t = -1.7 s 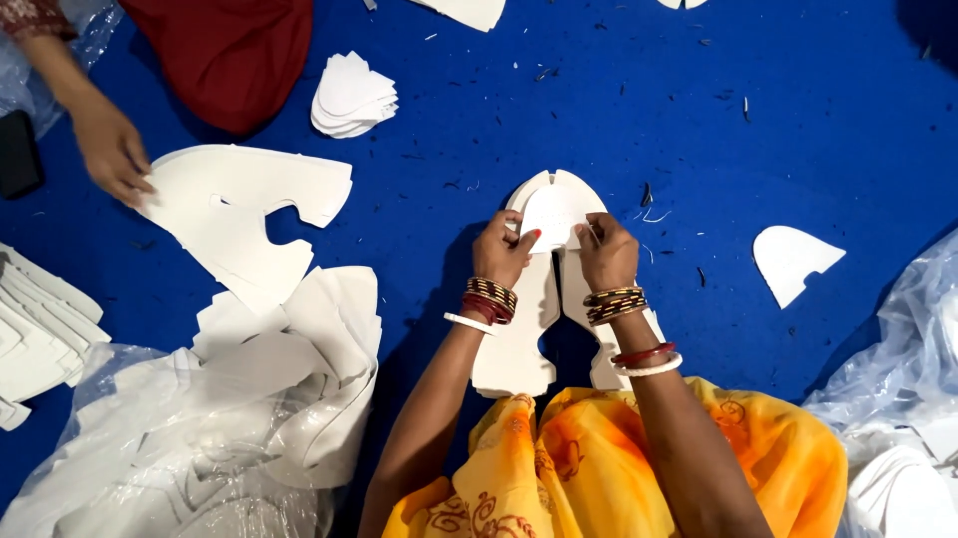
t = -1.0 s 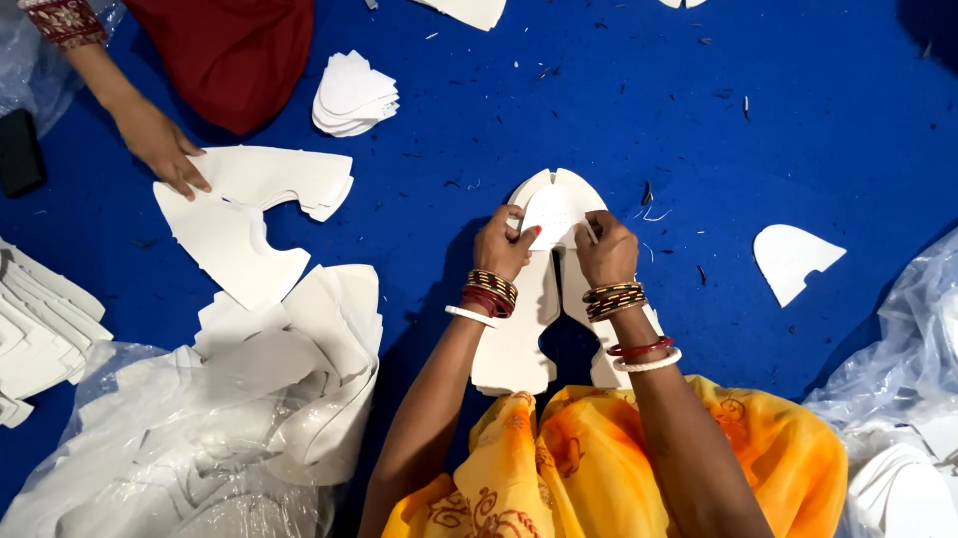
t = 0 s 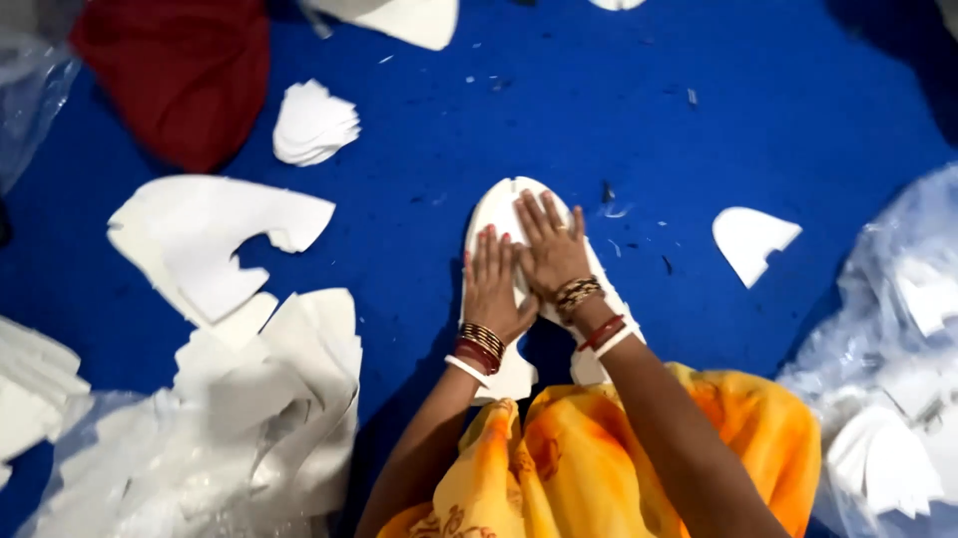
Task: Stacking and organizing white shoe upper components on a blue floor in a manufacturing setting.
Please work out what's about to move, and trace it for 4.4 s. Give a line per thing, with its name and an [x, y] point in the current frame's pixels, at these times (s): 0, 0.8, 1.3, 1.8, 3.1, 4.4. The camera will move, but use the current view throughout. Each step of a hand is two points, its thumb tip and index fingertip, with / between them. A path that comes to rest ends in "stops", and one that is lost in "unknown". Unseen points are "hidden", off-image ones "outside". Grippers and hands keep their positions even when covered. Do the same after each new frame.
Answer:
white shoe upper: hidden [288, 348] [218, 320] [250, 408] hidden [462, 262]
left hand: [540, 288]/[505, 228] [321, 349]/[281, 348] [231, 306]/[235, 283] [363, 364]/[347, 295] [460, 266]/[463, 240] [469, 274]/[475, 234]
right hand: [514, 239]/[516, 198] [502, 252]/[507, 206] [498, 253]/[506, 193] [477, 257]/[488, 236] [635, 286]/[622, 245] [557, 257]/[544, 225]

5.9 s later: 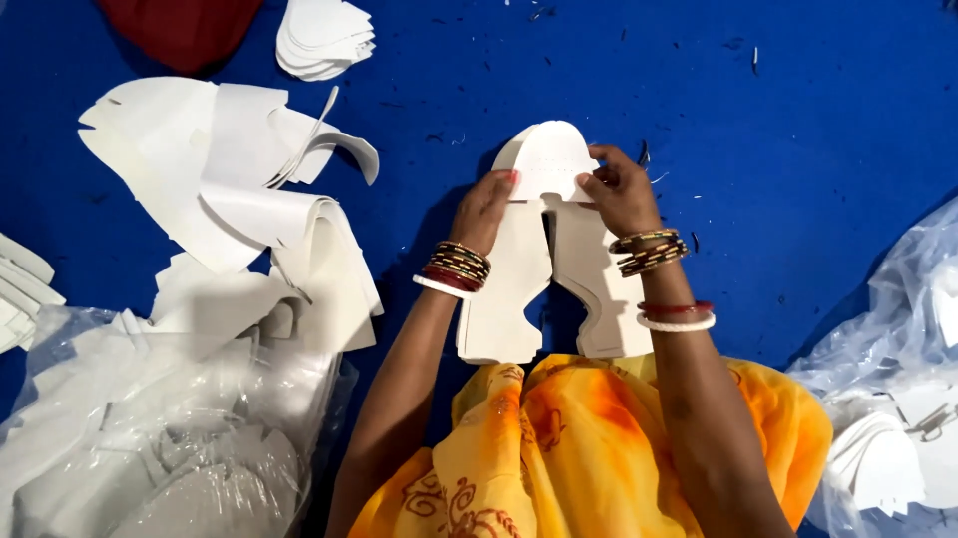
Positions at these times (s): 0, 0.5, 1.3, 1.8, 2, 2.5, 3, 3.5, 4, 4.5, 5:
white shoe upper: hidden hidden hidden hidden hidden [271, 201] [251, 192] [366, 188] [559, 146] [563, 232] [547, 216]
white shoe upper: hidden hidden hidden hidden hidden hidden hidden hidden [361, 229] [348, 213] [348, 213]
left hand: [505, 177]/[507, 177] [528, 193]/[512, 186] [532, 196]/[510, 194] [530, 205]/[501, 162] [536, 213]/[525, 156] [385, 216]/[358, 203] [253, 197]/[220, 192] [391, 278]/[202, 179] [309, 253]/[173, 241] [505, 202]/[506, 201] [511, 212]/[512, 170]
right hand: [578, 175]/[584, 151] [573, 179]/[580, 154] [575, 179]/[580, 150] [564, 189]/[571, 153] [532, 204]/[534, 148] [509, 204]/[515, 156] [507, 211]/[520, 153] [494, 225]/[475, 189] [624, 154]/[622, 123] [617, 164]/[639, 140] [590, 212]/[579, 167]

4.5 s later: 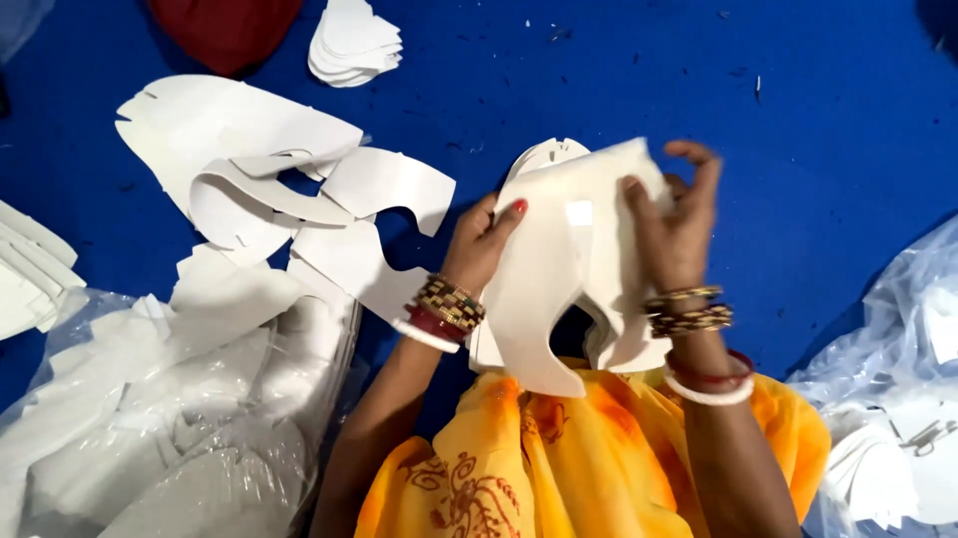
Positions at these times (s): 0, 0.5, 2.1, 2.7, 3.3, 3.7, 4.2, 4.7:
white shoe upper: [576, 239] [558, 225] [566, 246] [544, 258] stops
bunch of white toe pieces: hidden hidden hidden [648, 312] [669, 227] [696, 218] stops
small white toe piece: hidden hidden hidden [776, 305] [826, 237] [779, 269] [569, 261] [560, 190]
left hand: [521, 209]/[521, 208] [524, 221]/[527, 180] [607, 277]/[615, 255] [638, 312]/[652, 292] [674, 248]/[639, 208] [662, 293]/[651, 249] [537, 260]/[545, 236] [535, 203]/[531, 185]
right hand: [632, 176]/[652, 154] [600, 223]/[592, 180] unknown

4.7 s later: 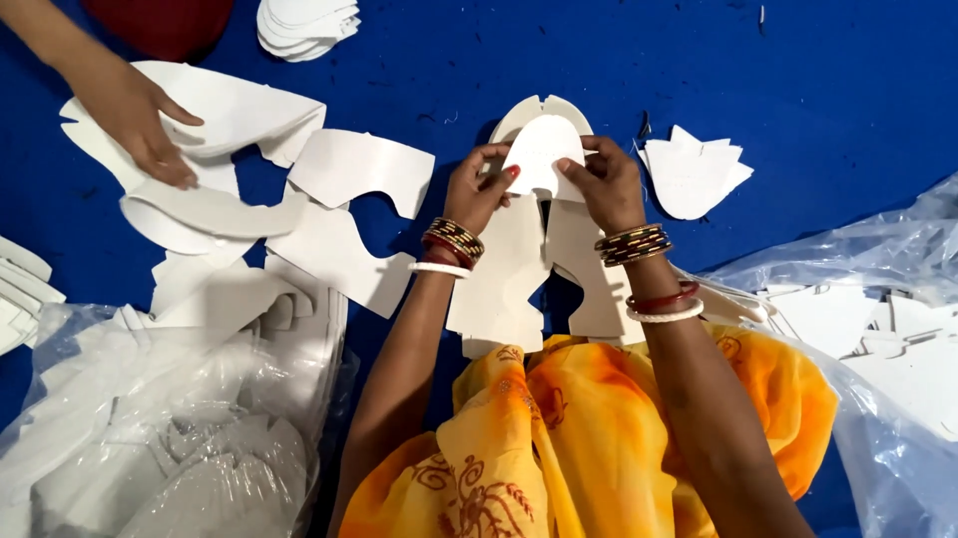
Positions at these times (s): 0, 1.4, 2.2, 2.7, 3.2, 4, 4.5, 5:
white shoe upper: [338, 206] [338, 206] [338, 206] [338, 206] [338, 206] [301, 205] [335, 184] [496, 195]
left hand: [520, 174]/[514, 155] [522, 167]/[509, 150] [519, 173]/[514, 136] [546, 210]/[525, 145] [551, 275]/[509, 210] [298, 229]/[215, 205] [415, 237]/[380, 181] [462, 184]/[440, 136]
right hand: [565, 161]/[574, 146] [562, 162]/[577, 143] [559, 167]/[582, 134] [542, 180]/[541, 124] [506, 189]/[515, 134] [496, 179]/[501, 132] [442, 237]/[421, 165] [554, 184]/[568, 122]

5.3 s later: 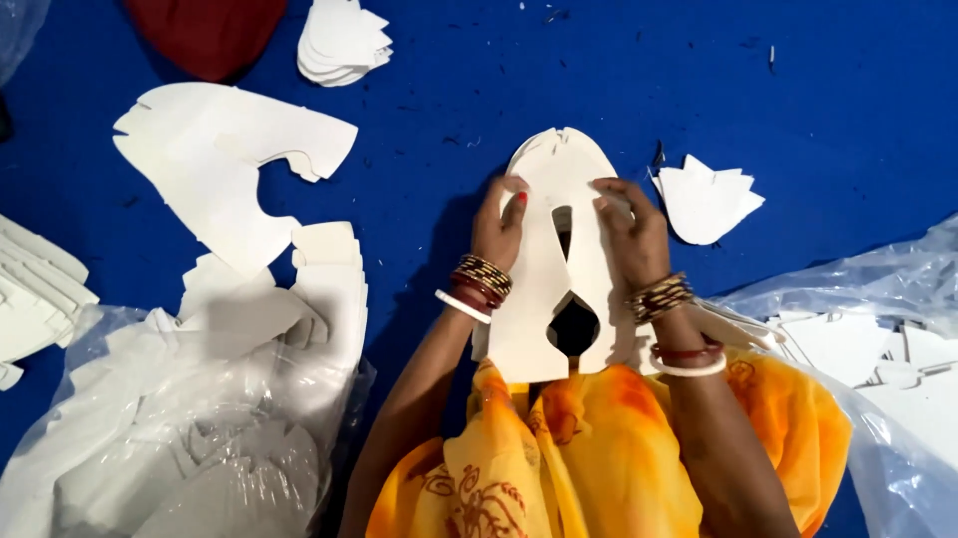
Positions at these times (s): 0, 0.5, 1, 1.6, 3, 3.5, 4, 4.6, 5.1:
white shoe upper: [561, 227] [569, 222] [547, 265] stops
small white toe piece: hidden hidden hidden [821, 130] [555, 182] [556, 184] [554, 187] stops
left hand: [529, 199]/[518, 183] [560, 234]/[557, 187] [582, 256]/[576, 194] [576, 247]/[569, 205] [535, 200]/[530, 193] [538, 207]/[525, 199] [534, 206]/[526, 201] [535, 209]/[521, 203] [537, 211]/[519, 207]
right hand: [599, 205]/[609, 179] [594, 211]/[602, 176] [676, 243]/[688, 199] [818, 175]/[880, 138] [574, 195]/[585, 157] [573, 199]/[585, 161] [571, 201]/[582, 162] stops

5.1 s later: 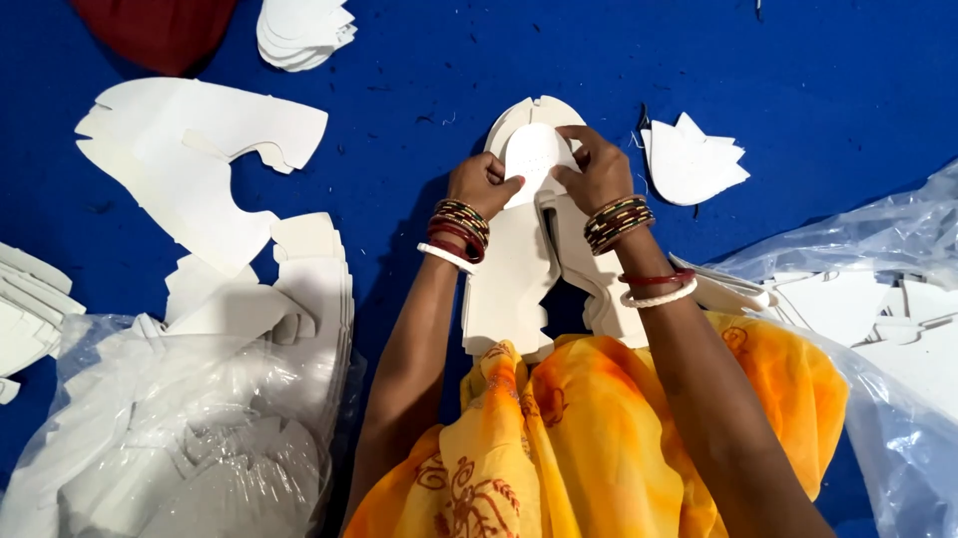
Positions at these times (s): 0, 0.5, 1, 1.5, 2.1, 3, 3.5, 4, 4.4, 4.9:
stack of white shoe uppers: [314, 281] [314, 281] [314, 281] [314, 281] [314, 281] [307, 269] [147, 195] [289, 243] stops
white shoe upper: hidden hidden hidden hidden hidden hidden hidden hidden [264, 321] [398, 206]
left hand: [523, 182]/[504, 180] [520, 188]/[521, 150] [523, 202]/[514, 152] [547, 244]/[524, 184] [468, 212]/[447, 170] [387, 301]/[284, 243] [130, 186]/[56, 165] [256, 343]/[222, 340] [377, 321]/[334, 281] [364, 236]/[361, 217]
right hand: [552, 171]/[563, 130] [554, 180]/[567, 140] [516, 196]/[520, 145] [583, 185]/[632, 147] [588, 214]/[627, 200] [613, 205]/[657, 171] [618, 197]/[652, 165] [618, 195]/[642, 166] [630, 195]/[656, 169] [594, 208]/[619, 153]

